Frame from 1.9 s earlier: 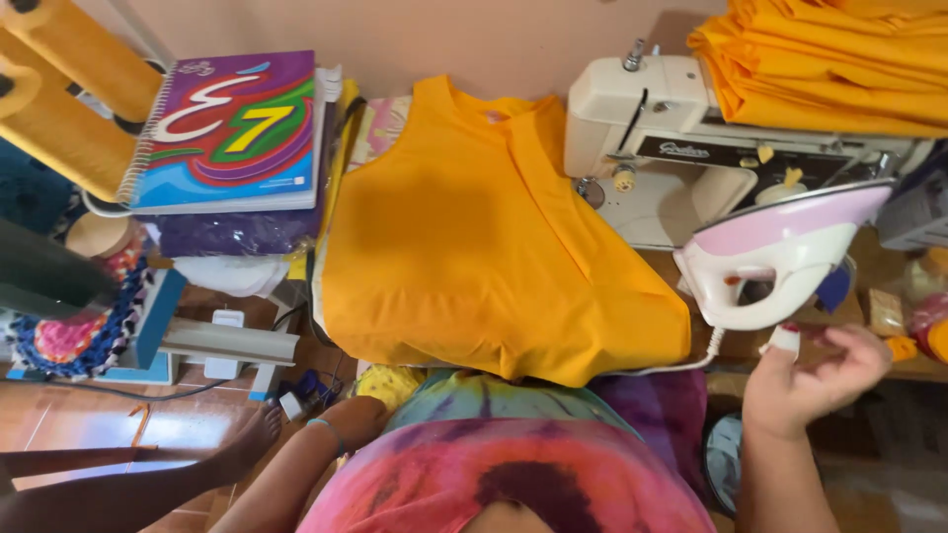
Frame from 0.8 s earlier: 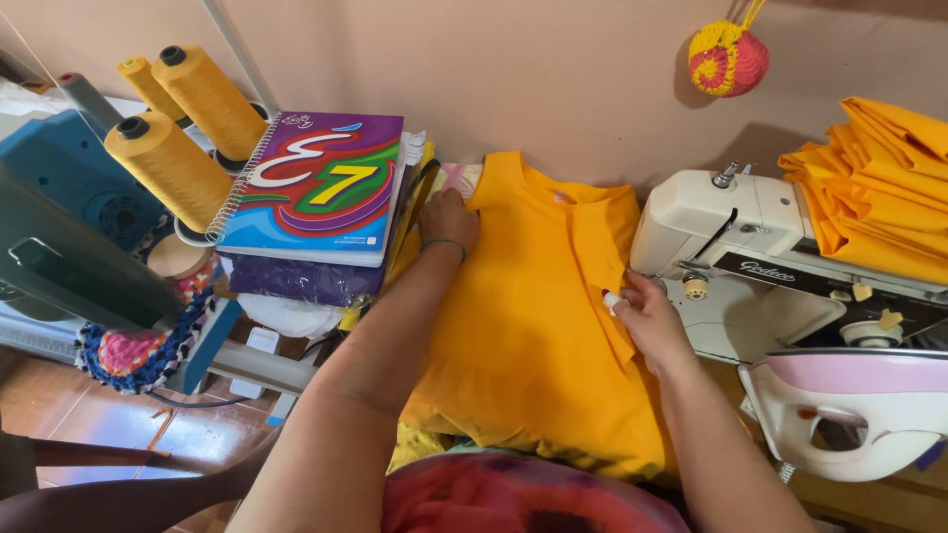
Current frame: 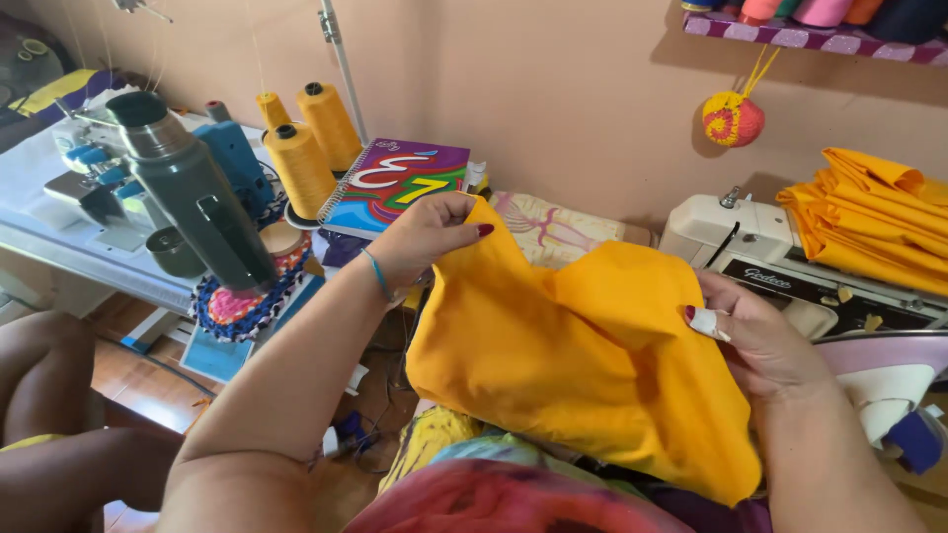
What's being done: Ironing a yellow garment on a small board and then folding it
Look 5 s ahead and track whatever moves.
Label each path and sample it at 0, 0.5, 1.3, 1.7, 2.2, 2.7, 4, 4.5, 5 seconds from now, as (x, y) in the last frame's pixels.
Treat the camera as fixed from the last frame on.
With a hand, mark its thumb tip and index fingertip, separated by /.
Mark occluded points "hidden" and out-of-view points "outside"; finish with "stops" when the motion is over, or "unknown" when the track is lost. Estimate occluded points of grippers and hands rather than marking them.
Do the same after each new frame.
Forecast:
yellow sleeveless top: (578, 355) (562, 407) (561, 385) (567, 386) (574, 416) (531, 361) (603, 325) (593, 320) (595, 339)
left hand: (491, 226)/(486, 232) (431, 278)/(447, 243) (399, 183)/(426, 178) (428, 140)/(482, 136) (646, 213)/(647, 219) (549, 158)/(537, 168) unknown
right hand: (689, 312)/(666, 271) (703, 396)/(694, 305) (774, 205)/(846, 216) (782, 186)/(806, 163) (680, 322)/(702, 240) (650, 427)/(688, 386) (781, 387)/(800, 365) (764, 393)/(768, 379) (768, 384)/(766, 366)

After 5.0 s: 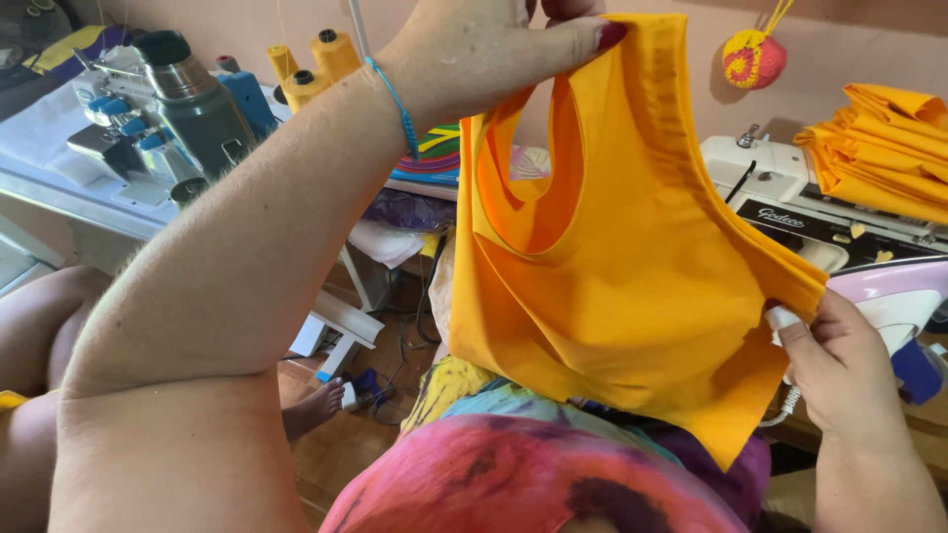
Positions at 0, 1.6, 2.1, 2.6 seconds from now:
yellow sleeveless top: (615, 259) (522, 350) (408, 384) (466, 407)
left hand: (607, 30)/(562, 45) (390, 311)/(402, 274) (284, 434)/(306, 426) (242, 445)/(300, 444)

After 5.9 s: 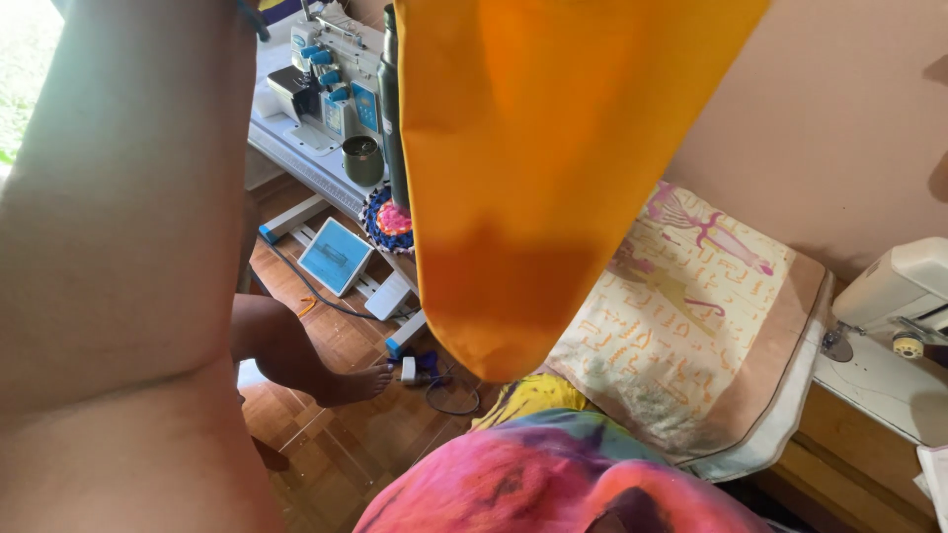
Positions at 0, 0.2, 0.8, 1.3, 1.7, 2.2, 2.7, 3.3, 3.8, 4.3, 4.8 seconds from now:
yellow sleeveless top: (541, 148) (609, 144) (776, 184) outside (755, 336) (722, 359) (700, 352) (688, 339) (686, 336) (687, 338) (699, 345)
left hand: (423, 52)/(427, 49) (456, 85)/(465, 78) unknown

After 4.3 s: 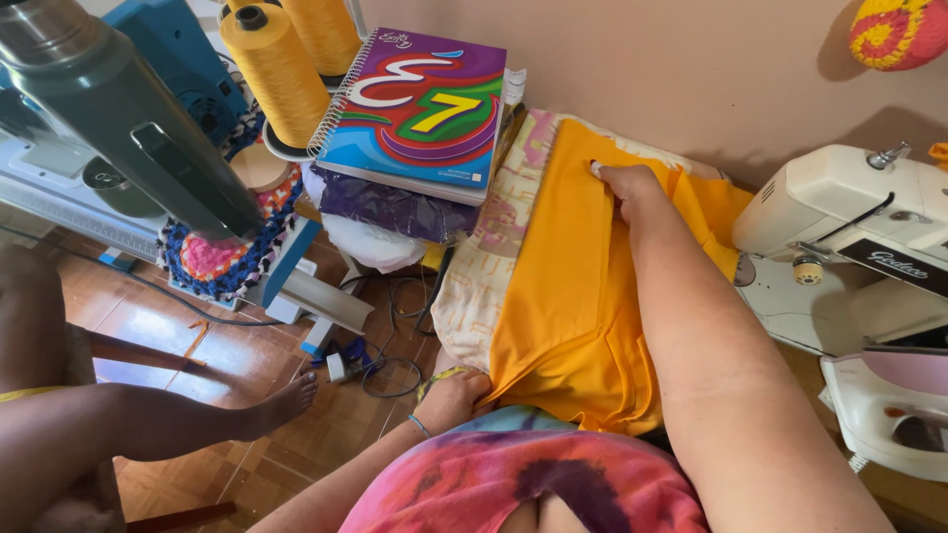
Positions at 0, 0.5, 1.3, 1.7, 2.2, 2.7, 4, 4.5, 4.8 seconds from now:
yellow sleeveless top: (585, 281) (595, 290) (596, 293) (620, 300) (627, 307) (649, 314) (654, 301) stops
left hand: (492, 405)/(483, 397) (478, 423)/(471, 415) (463, 434)/(465, 408) (460, 438)/(465, 419) (502, 402)/(488, 400) (613, 343)/(615, 324) (715, 237)/(688, 233) (702, 235)/(707, 201) (682, 222)/(699, 185)
right hand: (587, 169)/(605, 172) (626, 181)/(639, 176) (600, 321)/(591, 287) (627, 359)/(624, 316) (642, 422)/(662, 368) (658, 401)/(672, 359) (666, 396)/(669, 371) (729, 399)/(744, 379) (743, 405)/(743, 389)

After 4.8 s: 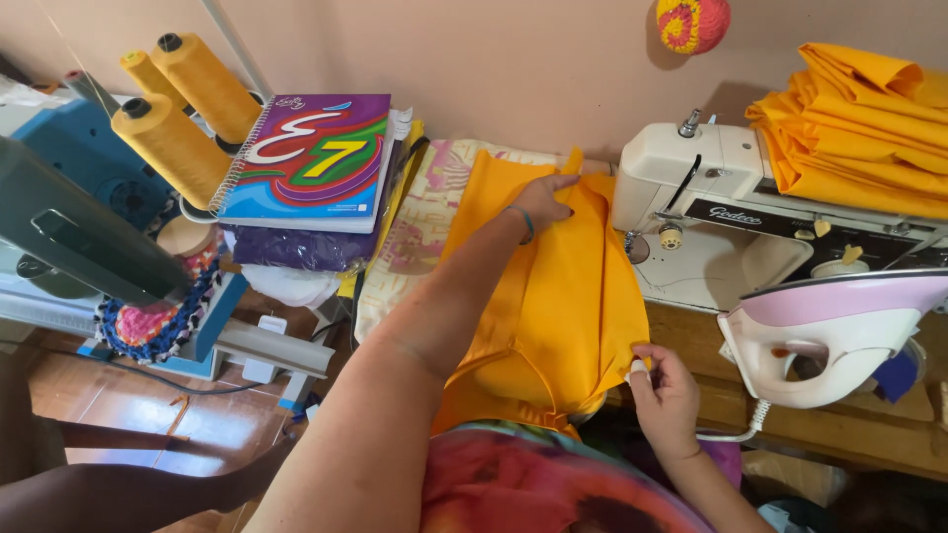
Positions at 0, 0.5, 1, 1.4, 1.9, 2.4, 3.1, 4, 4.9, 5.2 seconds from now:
yellow sleeveless top: (555, 289) (543, 291) (544, 298) (538, 290) (551, 286) (547, 287) (541, 271) (524, 283) (516, 307) (517, 303)
left hand: (567, 212)/(578, 177) (552, 222)/(530, 169) (532, 306)/(543, 281) (527, 293)/(532, 258) (570, 219)/(565, 193) (605, 181)/(598, 182) (543, 186)/(526, 137) (518, 357)/(554, 339) (536, 365)/(568, 353) (564, 409)/(594, 402)
right hand: (639, 367)/(637, 352) (633, 368)/(630, 353) (630, 369)/(626, 352) (628, 371)/(625, 352) (622, 381)/(622, 359) (572, 368)/(563, 351) (515, 348)/(500, 332) (589, 442)/(587, 412) (594, 487)/(589, 445) (578, 486)/(561, 441)

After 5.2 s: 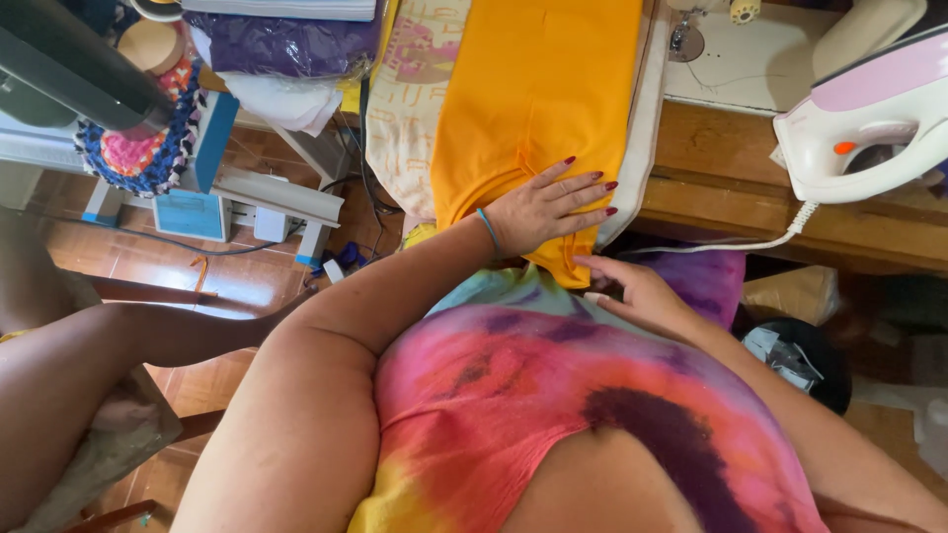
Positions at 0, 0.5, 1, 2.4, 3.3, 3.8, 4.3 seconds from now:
left hand: (582, 220)/(614, 211) (573, 219)/(610, 206) (574, 285)/(600, 274) (534, 280)/(541, 263) (555, 315)/(544, 310) (570, 322)/(576, 318) (552, 160)/(524, 116)
right hand: (588, 300)/(574, 260) (596, 310)/(591, 269) (582, 320)/(583, 299) (561, 289)/(550, 262) (570, 310)/(562, 292) (577, 319)/(575, 295) (582, 317)/(578, 315)

